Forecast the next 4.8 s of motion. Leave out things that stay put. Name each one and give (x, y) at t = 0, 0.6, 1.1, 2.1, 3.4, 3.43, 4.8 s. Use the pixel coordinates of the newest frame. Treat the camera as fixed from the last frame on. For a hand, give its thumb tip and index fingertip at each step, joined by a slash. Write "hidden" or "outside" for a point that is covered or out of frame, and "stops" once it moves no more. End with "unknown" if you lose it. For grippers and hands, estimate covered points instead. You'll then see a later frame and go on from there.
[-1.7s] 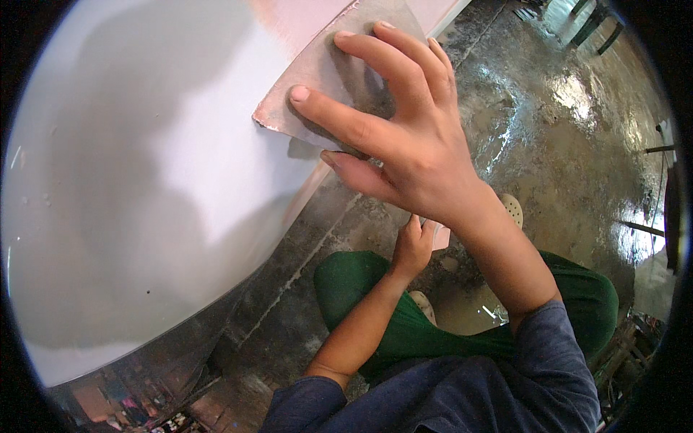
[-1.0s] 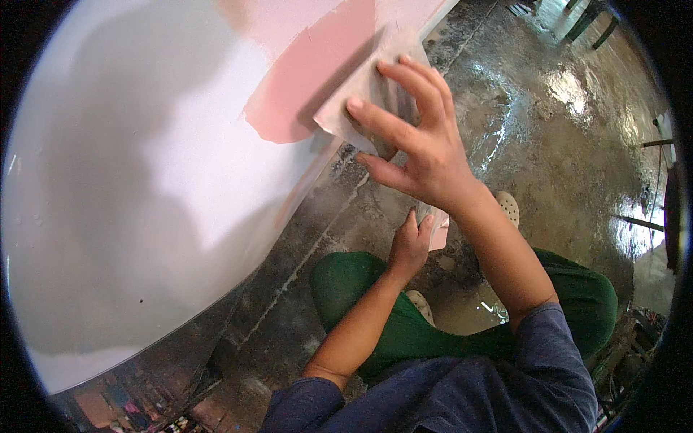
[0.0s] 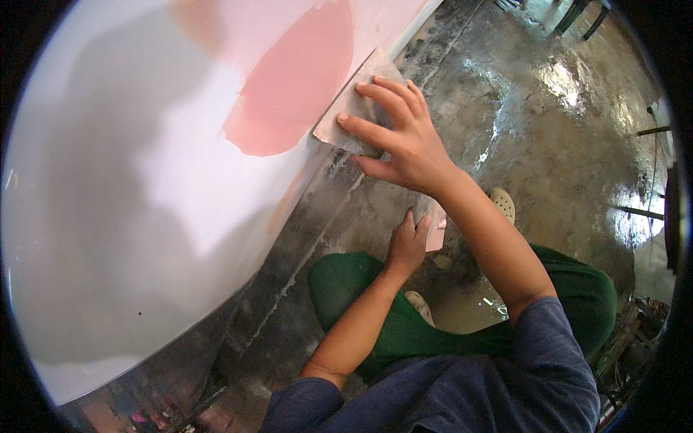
thin metal putty spreader: (363, 106) (349, 41) (370, 47) (353, 94) (494, 180) (503, 178) (541, 293)
square metal plate with pink putty: (431, 222) (430, 213) (433, 213) (426, 222) (375, 224) (375, 219) (462, 165)
left hand: (427, 216)/(413, 210) (425, 216)/(417, 210) (428, 215)/(419, 211) (425, 217)/(415, 209) (361, 230)/(359, 210) (367, 227)/(366, 210) (451, 175)/(449, 139)
right hand: (365, 157)/(340, 123) (352, 96)/(327, 27) (381, 102)/(365, 35) (358, 127)/(355, 85) (504, 237)/(492, 185) (499, 219)/(488, 162) (514, 318)/(528, 307)

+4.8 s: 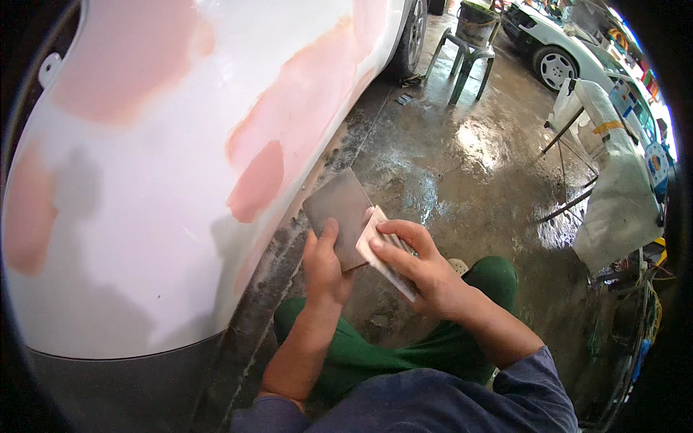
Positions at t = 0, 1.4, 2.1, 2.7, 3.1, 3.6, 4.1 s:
thin metal putty spreader: (388, 252) (431, 159) (417, 134) (459, 108) (443, 101) (481, 76) (471, 57)
square metal plate with pink putty: (340, 216) (400, 168) (444, 173) (431, 125) (474, 130) (493, 98) (486, 74)
left hand: (331, 219)/(334, 207) (396, 166)/(379, 169) (442, 168)/(424, 169) (434, 119)/(414, 122) (472, 123)/(459, 122) (494, 111)/(480, 95) (490, 103)/(479, 78)
right hand: (393, 282)/(368, 248) (440, 170)/(428, 160) (429, 129)/(411, 132) (465, 111)/(454, 106) (463, 103)/(442, 105) (405, 137)/(395, 142) (417, 180)/(399, 202)

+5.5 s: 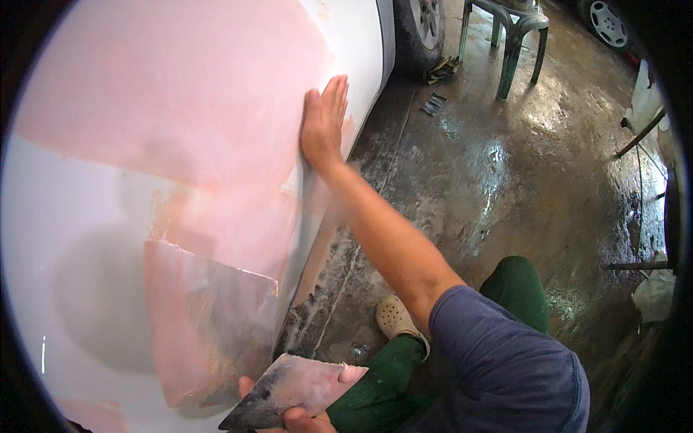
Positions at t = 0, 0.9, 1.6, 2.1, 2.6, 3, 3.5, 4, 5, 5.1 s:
thin metal putty spreader: (211, 323) (195, 325) (258, 241) (477, 171) (411, 278) (426, 211) (328, 156) (314, 155) (307, 144) (303, 141)
square metal plate with pink putty: (295, 392) (283, 393) (323, 323) (426, 255) (343, 259) (394, 331) (366, 339) (366, 338) (375, 334) (373, 336)
left hand: (293, 405)/(238, 377) (279, 405)/(239, 380) (308, 345)/(283, 311) (412, 257)/(404, 239) (332, 277)/(314, 255) (391, 356)/(368, 335) (361, 353)/(346, 346) (362, 352)/(349, 341) (375, 349)/(360, 342) (373, 350)/(359, 344)
right hand: (309, 93)/(339, 77) (284, 59)/(325, 39) (280, 237)/(281, 191) (489, 185)/(472, 169) (434, 290)/(400, 288) (464, 185)/(422, 188) (339, 196)/(317, 171) (326, 201)/(300, 184) (319, 190)/(290, 170) (314, 187)/(285, 168)

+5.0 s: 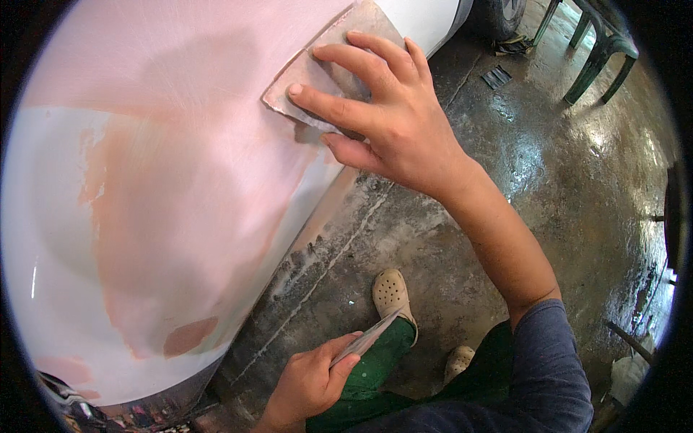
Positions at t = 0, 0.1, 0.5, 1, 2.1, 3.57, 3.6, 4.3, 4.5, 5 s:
thin metal putty spreader: (338, 70) (332, 66) (361, 111) (430, 307) (356, 62) (373, 39) (382, 47) (389, 81) (403, 127) (445, 234)
square metal plate with pink putty: (366, 338) (364, 338) (353, 328) (345, 238) (276, 307) (284, 304) (286, 304) (284, 307) (288, 277) (337, 249)
left hand: (360, 359)/(346, 340) (358, 359)/(345, 341) (339, 345)/(326, 328) (335, 242)/(333, 213) (268, 341)/(236, 305) (280, 336)/(253, 297) (280, 335)/(254, 296) (276, 339)/(250, 302) (268, 299)/(256, 266) (319, 253)/(310, 219)
right hand: (341, 139)/(301, 103) (335, 134)/(295, 99) (357, 158)/(332, 137) (445, 365)/(416, 307) (356, 114)/(337, 60) (368, 87)/(351, 43) (372, 91)/(357, 49) (383, 118)/(371, 80) (404, 178)/(396, 121) (451, 281)/(433, 240)

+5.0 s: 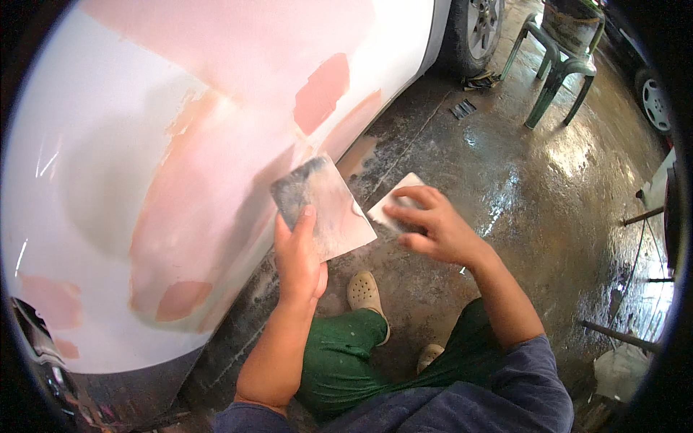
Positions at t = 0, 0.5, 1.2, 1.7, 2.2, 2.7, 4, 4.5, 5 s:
thin metal putty spreader: (398, 205) (361, 227) (354, 101) (355, 106) (381, 148) (395, 238) (446, 193) (414, 207) (429, 194)
square metal plate with pink putty: (323, 208) (290, 196) (269, 232) (280, 230) (298, 213) (349, 195) (351, 200) (354, 203) (376, 213)
left hand: (311, 206)/(305, 189) (288, 212)/(275, 197) (261, 248)/(242, 230) (272, 247)/(258, 227) (285, 222)/(282, 208) (345, 195)/(347, 182) (337, 198)/(339, 181) (341, 202)/(340, 186) (367, 217)/(361, 197)
right hand: (406, 241)/(390, 208) (376, 252)/(365, 220) (349, 134)/(341, 103) (347, 138)/(338, 110) (379, 171)/(386, 131) (403, 269)/(384, 243) (452, 208)/(455, 186) (419, 238)/(401, 220) (431, 229)/(413, 215)

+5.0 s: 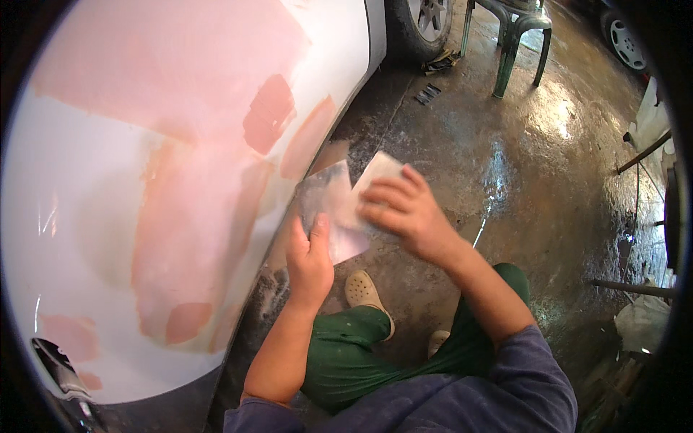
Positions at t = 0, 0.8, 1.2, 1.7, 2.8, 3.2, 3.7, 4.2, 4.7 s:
thin metal putty spreader: (379, 184) (358, 205) (385, 210) (368, 209) (355, 125) (293, 89) (303, 103) (291, 79) (290, 76)
square metal plate with pink putty: (330, 212) (292, 209) (302, 208) (295, 210) (287, 305) (285, 313) (280, 316) (284, 318) (288, 319)
left hand: (320, 217)/(316, 200) (281, 208)/(288, 194) (290, 209)/(295, 196) (282, 212)/(276, 195) (276, 318)/(259, 300) (275, 323)/(266, 308) (269, 325)/(260, 312) (275, 327)/(274, 316) (277, 326)/(272, 317)
right hand: (388, 217)/(365, 207) (376, 226)/(351, 214) (406, 230)/(397, 189) (383, 232)/(357, 214) (372, 128)/(350, 112) (299, 117)/(283, 88) (306, 132)/(291, 105) (299, 103)/(284, 72) (299, 97)/(284, 66)

